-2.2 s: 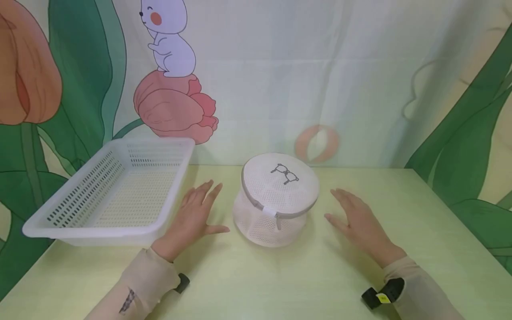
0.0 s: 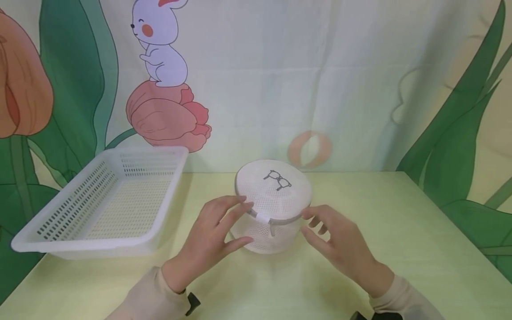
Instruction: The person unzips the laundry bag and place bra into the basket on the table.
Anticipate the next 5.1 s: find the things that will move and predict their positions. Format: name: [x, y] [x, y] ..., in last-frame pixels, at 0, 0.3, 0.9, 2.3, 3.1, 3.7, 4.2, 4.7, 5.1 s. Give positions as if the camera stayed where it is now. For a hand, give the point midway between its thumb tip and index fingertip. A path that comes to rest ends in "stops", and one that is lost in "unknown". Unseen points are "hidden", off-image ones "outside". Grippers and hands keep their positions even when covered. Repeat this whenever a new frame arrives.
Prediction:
round white mesh laundry bag: [271, 205] [271, 205] [271, 205] [269, 207] [269, 209] [268, 210] [267, 212] stops
left hand: [253, 217] [259, 217] [269, 215] [274, 214] [276, 218] [276, 217] [274, 216] stops
right hand: [301, 218] [295, 224] [288, 229] [280, 231] stops

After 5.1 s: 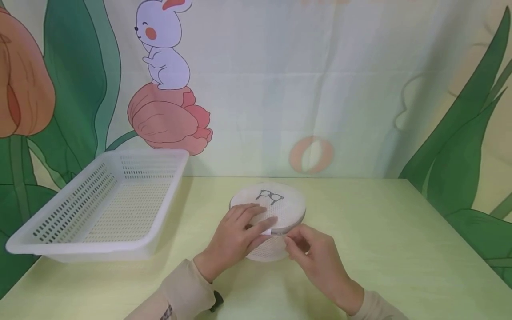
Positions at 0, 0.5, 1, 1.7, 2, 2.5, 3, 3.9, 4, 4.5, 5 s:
left hand: [272, 221] [269, 221] [268, 220] [265, 219] [264, 218] [261, 217] [259, 216] [252, 212] [252, 212] [249, 210] [246, 208]
right hand: [283, 234] [283, 234] [283, 233] [284, 233] [285, 232] [286, 231] [287, 230] [290, 229] stops

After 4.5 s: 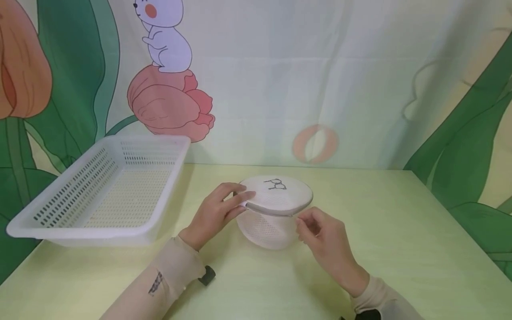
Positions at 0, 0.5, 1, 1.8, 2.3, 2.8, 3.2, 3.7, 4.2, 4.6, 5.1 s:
left hand: [252, 199] [249, 197] [246, 195] [252, 201] [261, 206] [269, 207] [275, 210] [280, 212] [280, 213] stops
right hand: [294, 217] [295, 216] [296, 216] [293, 215] [294, 215] [293, 215] [291, 216] [289, 218] [285, 220] [284, 223] [282, 226]

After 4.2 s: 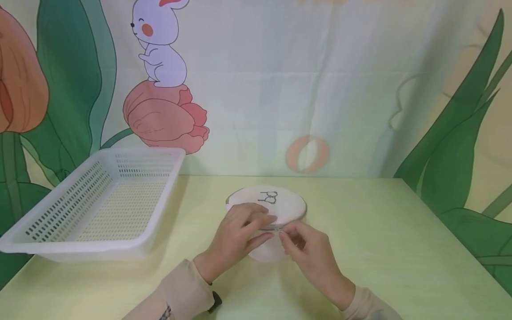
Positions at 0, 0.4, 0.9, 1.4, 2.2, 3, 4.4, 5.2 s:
left hand: [273, 222] [272, 223] [270, 224] [268, 223] [266, 222] [262, 220] [258, 216] [257, 216]

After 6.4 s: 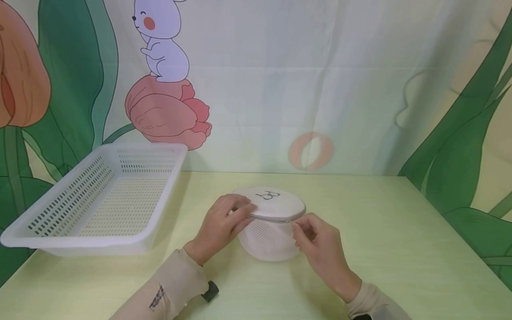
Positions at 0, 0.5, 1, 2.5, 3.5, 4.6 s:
left hand: [255, 209] [254, 208] [253, 207] [244, 202] [258, 207] [276, 220]

